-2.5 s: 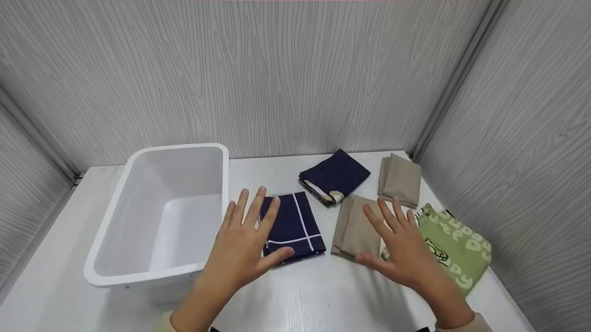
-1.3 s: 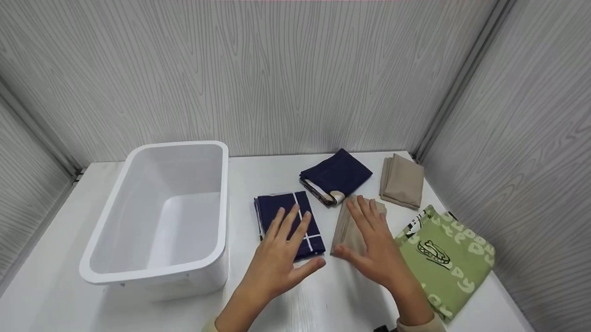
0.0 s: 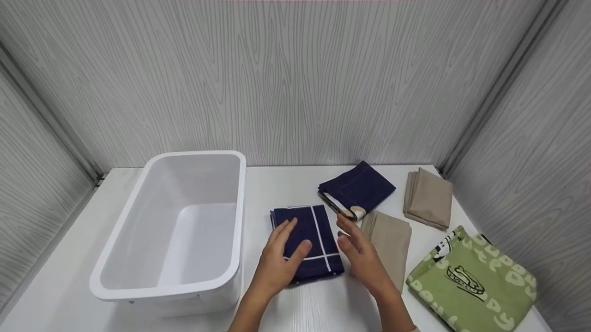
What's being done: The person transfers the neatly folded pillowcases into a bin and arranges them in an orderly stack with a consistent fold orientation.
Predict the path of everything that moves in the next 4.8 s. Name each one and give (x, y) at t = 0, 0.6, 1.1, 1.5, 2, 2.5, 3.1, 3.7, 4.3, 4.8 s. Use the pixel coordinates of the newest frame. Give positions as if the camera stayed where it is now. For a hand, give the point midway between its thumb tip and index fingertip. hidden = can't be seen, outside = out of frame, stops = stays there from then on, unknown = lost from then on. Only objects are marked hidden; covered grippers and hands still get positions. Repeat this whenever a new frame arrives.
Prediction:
navy pillowcase with white stripes: (307, 240) (307, 240) (307, 240) (307, 243) (307, 244) (307, 246) (307, 251) (311, 256) (310, 258) (310, 262)
left hand: (299, 225) (293, 227) (288, 227) (283, 226) (280, 227) (278, 226) (277, 227) (278, 230) (281, 231) (284, 231)
right hand: (334, 222) (339, 224) (339, 224) (339, 226) (339, 225) (337, 228) (336, 229) (333, 232) (330, 234) (328, 237)

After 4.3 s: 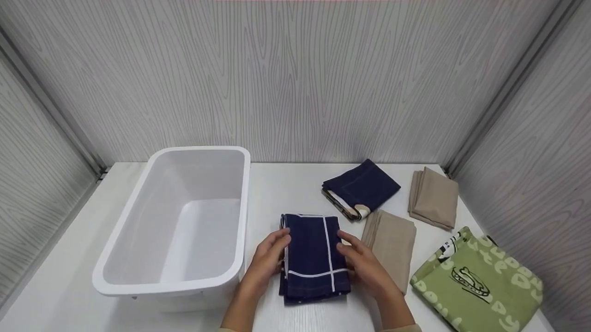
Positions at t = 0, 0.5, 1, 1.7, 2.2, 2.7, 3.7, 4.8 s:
navy pillowcase with white stripes: (314, 256) (313, 260) (314, 259) (322, 259) (326, 255) (335, 245) (331, 229) (287, 217)
left hand: (285, 228) (287, 229) (289, 235) (297, 238) (300, 233) (306, 222) (300, 205) (253, 191)
right hand: (334, 233) (332, 235) (332, 241) (341, 242) (347, 239) (357, 230) (358, 213) (319, 199)

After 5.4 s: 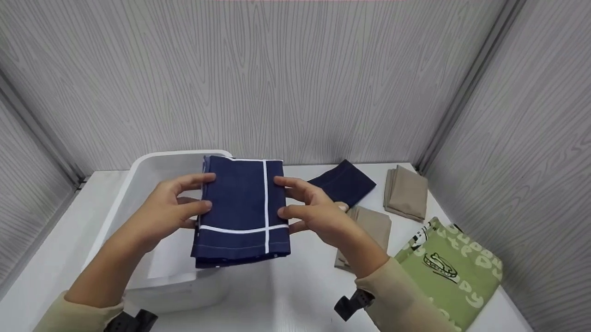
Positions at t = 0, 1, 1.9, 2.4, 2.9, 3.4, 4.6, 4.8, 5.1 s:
navy pillowcase with white stripes: (242, 210) (197, 211) (184, 210) (179, 210) stops
left hand: (209, 187) (170, 186) (160, 188) (154, 189) stops
right hand: (272, 193) (231, 194) (214, 191) (206, 192) (204, 193) stops

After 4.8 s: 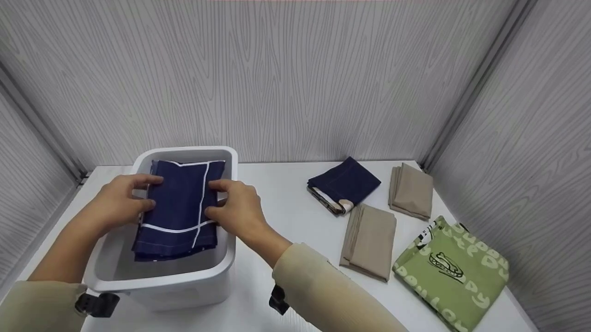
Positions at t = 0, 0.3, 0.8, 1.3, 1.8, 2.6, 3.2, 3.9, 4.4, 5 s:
navy pillowcase with white stripes: (180, 208) (180, 207) (179, 208) (178, 208) (178, 208) (249, 229) stops
white plastic bin: (167, 221) (167, 221) (167, 221) (167, 221) (167, 221) (167, 221) (176, 222) (216, 215) (238, 213) (240, 211)
left hand: (156, 188) (156, 188) (155, 189) (154, 189) (153, 189) (129, 181) (123, 199) (166, 194) (188, 191) (195, 184)
right hand: (206, 193) (206, 192) (206, 192) (207, 193) (208, 193) (214, 189) (228, 193) (264, 190) (285, 189) (294, 183)

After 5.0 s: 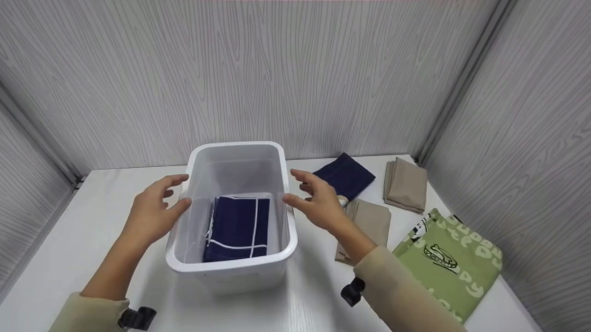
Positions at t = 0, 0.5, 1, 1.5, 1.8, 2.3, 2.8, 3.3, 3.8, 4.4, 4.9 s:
folded beige pillowcase: (368, 230) (368, 230) (368, 230) (368, 230) (365, 236) (361, 239) (358, 242) (356, 245) (354, 244) (349, 245) (343, 244)
left hand: (187, 184) (280, 256) (339, 257) (337, 237) (337, 231) (332, 228) (334, 232) (333, 234) (332, 234) (330, 235) (327, 232)
right hand: (286, 180) (357, 202) (381, 217) (389, 216) (389, 212) (383, 219) (375, 223) (369, 225) (367, 224) (360, 225) (355, 226)

